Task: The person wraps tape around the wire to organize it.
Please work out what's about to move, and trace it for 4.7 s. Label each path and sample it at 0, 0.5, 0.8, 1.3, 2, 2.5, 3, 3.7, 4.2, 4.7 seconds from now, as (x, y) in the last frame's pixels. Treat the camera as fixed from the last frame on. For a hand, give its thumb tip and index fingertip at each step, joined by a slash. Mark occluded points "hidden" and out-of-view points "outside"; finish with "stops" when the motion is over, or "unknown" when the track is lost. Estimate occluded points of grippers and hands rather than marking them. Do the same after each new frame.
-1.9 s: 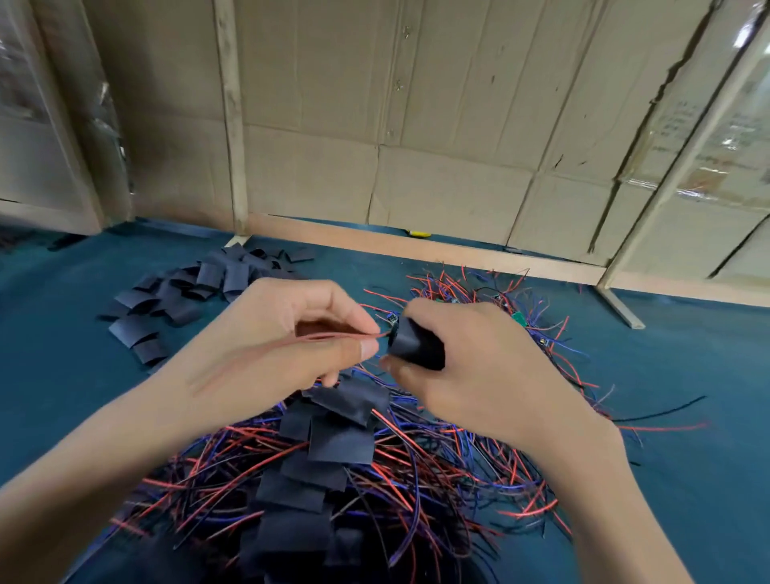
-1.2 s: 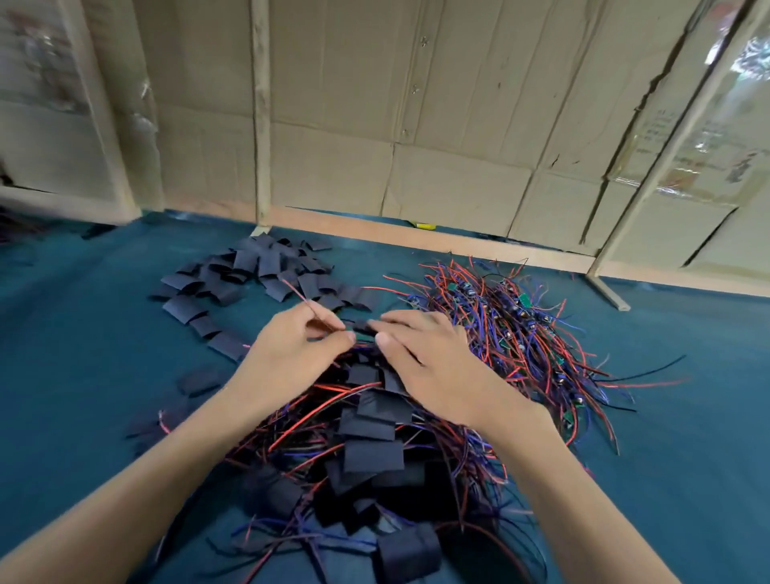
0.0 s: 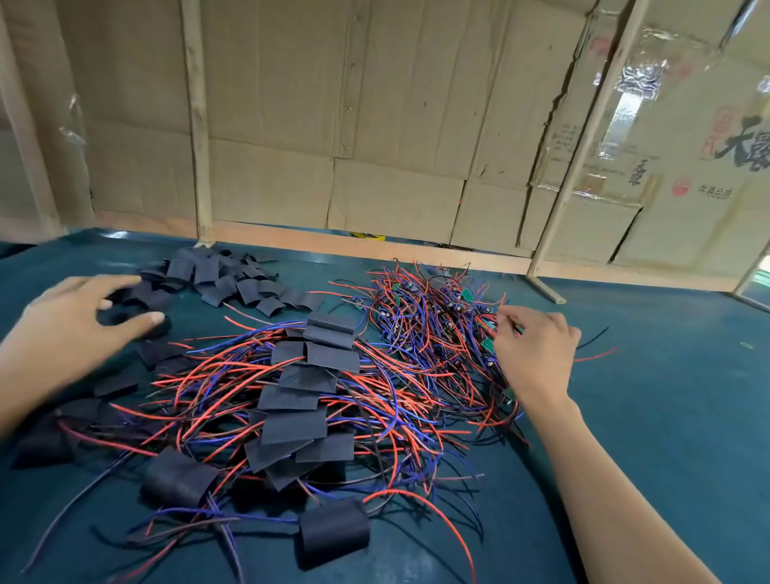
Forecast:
black heat-shrink sleeve: (120, 314) (151, 287) (190, 249) (259, 309) (261, 313) (246, 290) (274, 292) (338, 353) (349, 369) (328, 359)
small circuit board with wires: (491, 343) (496, 302) (486, 196) (349, 341) (354, 348) (437, 295) (505, 258) (487, 258) stops
left hand: (153, 313)/(138, 283) (162, 290)/(149, 274) (206, 257)/(205, 225) (272, 325)/(275, 291) (278, 328)/(284, 289) (270, 297)/(276, 278) (295, 300)/(303, 269) (353, 373)/(361, 300) (369, 390)/(371, 313) (360, 394)/(345, 332)
right hand: (512, 322)/(500, 324) (556, 300)/(554, 287) (529, 259)/(536, 235) (398, 348)/(375, 310) (367, 354)/(356, 335) (431, 311)/(446, 299) (500, 269)/(494, 262) (478, 273)/(476, 267) (482, 270)/(481, 270) (482, 269)/(482, 265)

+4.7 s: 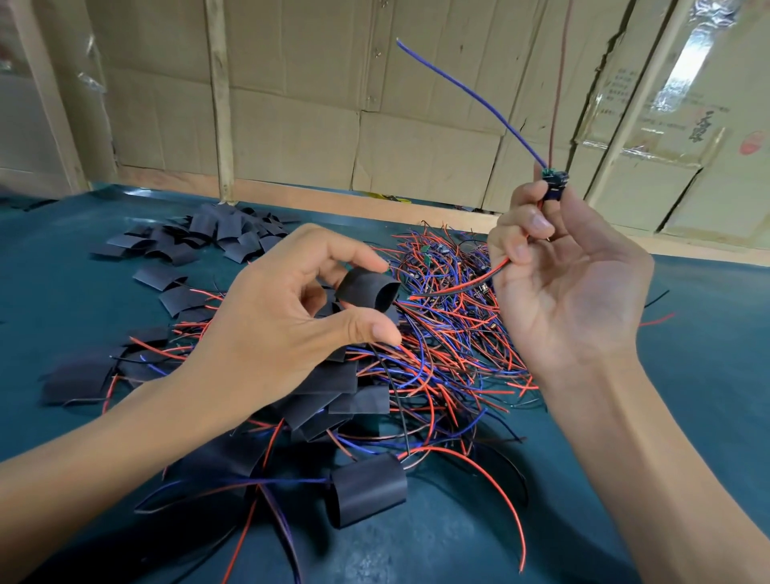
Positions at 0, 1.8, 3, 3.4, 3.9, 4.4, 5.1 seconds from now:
black heat-shrink sleeve: (367, 290) (320, 283) (337, 295) (319, 298) stops
small circuit board with wires: (555, 183) (379, 273) (370, 295) hidden hidden hidden hidden
black heat-shrink sleeve: hidden hidden hidden hidden (157, 279) (185, 220) (237, 202)
small circuit board with wires: hidden hidden hidden hidden hidden (523, 283) (490, 244)
left hand: (404, 329)/(385, 265) (382, 302)/(312, 275) (330, 305)/(321, 282) (354, 281)/(350, 248) (186, 278)/(169, 278) (194, 239)/(192, 181) (237, 202)/(275, 210)
right hand: (542, 202)/(544, 196) (378, 296)/(392, 232) (386, 299)/(367, 265) (575, 287)/(579, 216) (532, 326)/(511, 322) (517, 292)/(525, 276) (497, 247)/(473, 214)

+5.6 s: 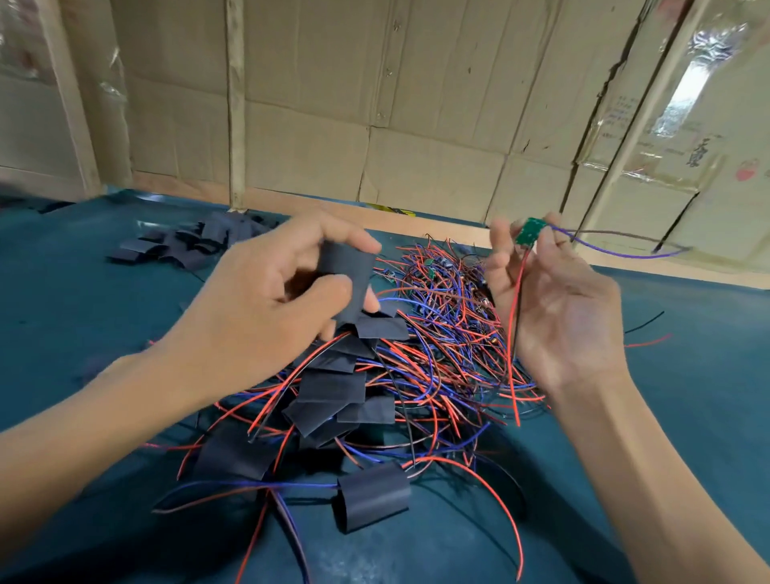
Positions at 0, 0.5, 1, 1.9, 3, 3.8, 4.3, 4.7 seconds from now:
black heat-shrink sleeve: (345, 277) hidden hidden hidden (347, 291) (353, 295) stops
small circuit board with wires: (531, 232) hidden hidden hidden (482, 123) (402, 226) (362, 278) (355, 281)

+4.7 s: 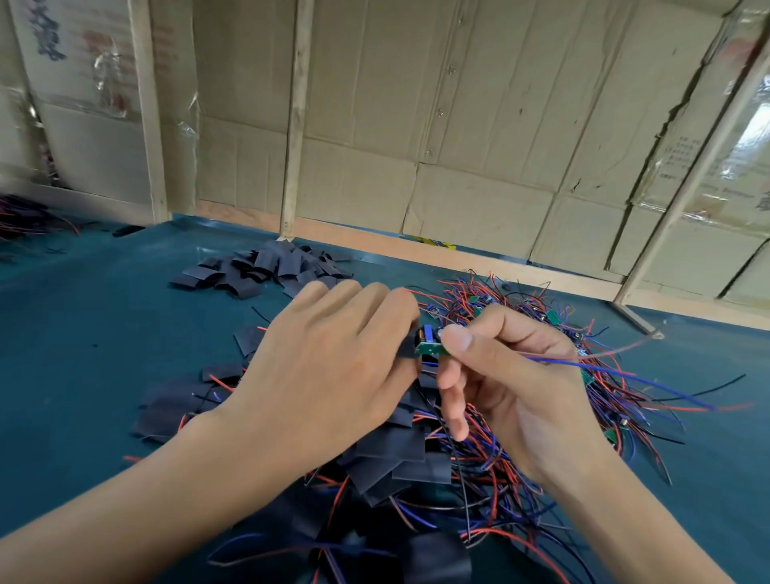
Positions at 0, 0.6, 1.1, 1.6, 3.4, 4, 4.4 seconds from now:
black heat-shrink sleeve: hidden hidden hidden hidden (309, 260) (408, 320) (404, 323)
left hand: (399, 339)/(387, 331) (403, 353)/(395, 325) (413, 355)/(396, 341) (441, 386)/(431, 308) (315, 261)/(319, 237) (388, 326)/(410, 296) (388, 328)/(408, 300)
right hand: (446, 344)/(459, 372) (440, 348)/(446, 369) (424, 362)/(425, 367) (693, 254)/(614, 284) (558, 393)/(572, 402) (534, 382)/(585, 406) (575, 372)/(588, 391)

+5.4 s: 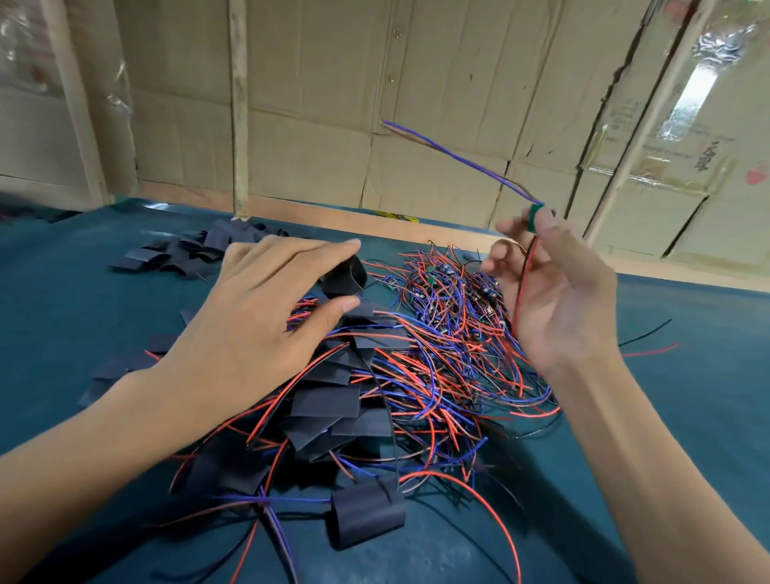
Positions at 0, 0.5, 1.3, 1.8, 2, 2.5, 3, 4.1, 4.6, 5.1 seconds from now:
black heat-shrink sleeve: (344, 277) (352, 267) (328, 270) (323, 265) (321, 265) (311, 271) (306, 267) (299, 263) (331, 276) (361, 302)
small circuit board with wires: (537, 217) (512, 236) (506, 252) (495, 266) (489, 270) (476, 279) (470, 287) (434, 268) (394, 278) (379, 300)
left hand: (349, 299)/(350, 245) (356, 293)/(345, 223) (333, 293)/(317, 219) (327, 287)/(311, 217) (325, 287)/(312, 219) (320, 289)/(306, 228) (314, 286)/(312, 242) (292, 274)/(302, 235) (314, 280)/(330, 240) (337, 316)/(353, 274)
right hand: (535, 216)/(525, 223) (505, 244)/(494, 223) (501, 256)/(490, 240) (493, 269)/(479, 252) (486, 276)/(471, 259) (464, 288)/(457, 266) (455, 298)/(451, 272) (426, 279)/(431, 238) (407, 290)/(413, 260) (397, 309)/(385, 288)

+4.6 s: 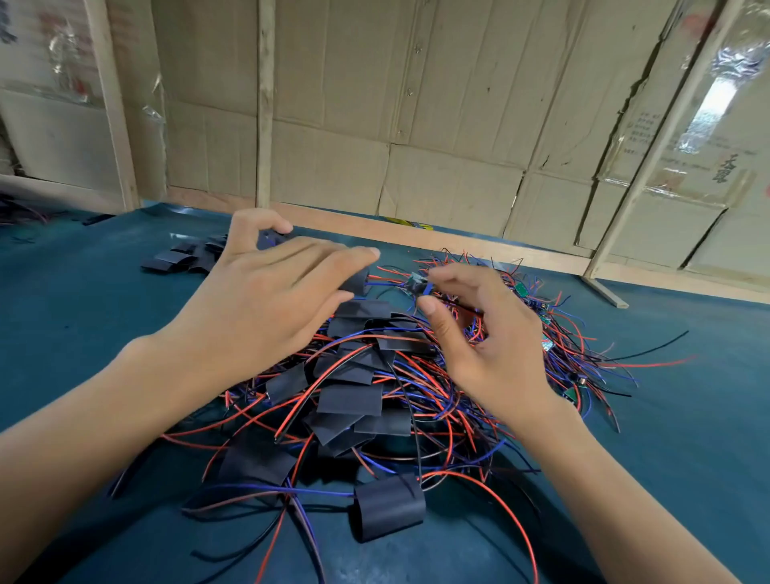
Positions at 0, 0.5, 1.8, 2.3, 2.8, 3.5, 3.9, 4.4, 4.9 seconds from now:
black heat-shrink sleeve: (355, 281) (382, 306) (377, 322) stops
small circuit board with wires: (417, 284) (402, 304) hidden hidden hidden hidden hidden hidden hidden
black heat-shrink sleeve: hidden hidden (267, 277) (257, 284) (266, 266) (386, 297) (370, 296) (373, 264) (372, 258)
small circuit board with wires: hidden hidden hidden (563, 343) (577, 344) (604, 293) (555, 265) (538, 266) (543, 263)
left hand: (341, 285)/(357, 246) (362, 319)/(379, 279) (267, 285)/(280, 265) (258, 300)/(270, 278) (263, 277)/(274, 254) (380, 303)/(406, 282) (371, 301)/(405, 285) (368, 283)/(408, 246) (364, 278)/(394, 213)
right hand: (429, 296)/(436, 267) (419, 313)/(407, 294) (561, 354)/(548, 357) (569, 357)/(578, 351) (576, 354)/(568, 335) (598, 294)/(605, 288) (541, 284)/(540, 258) (513, 266)/(506, 259) (519, 265)/(519, 264)

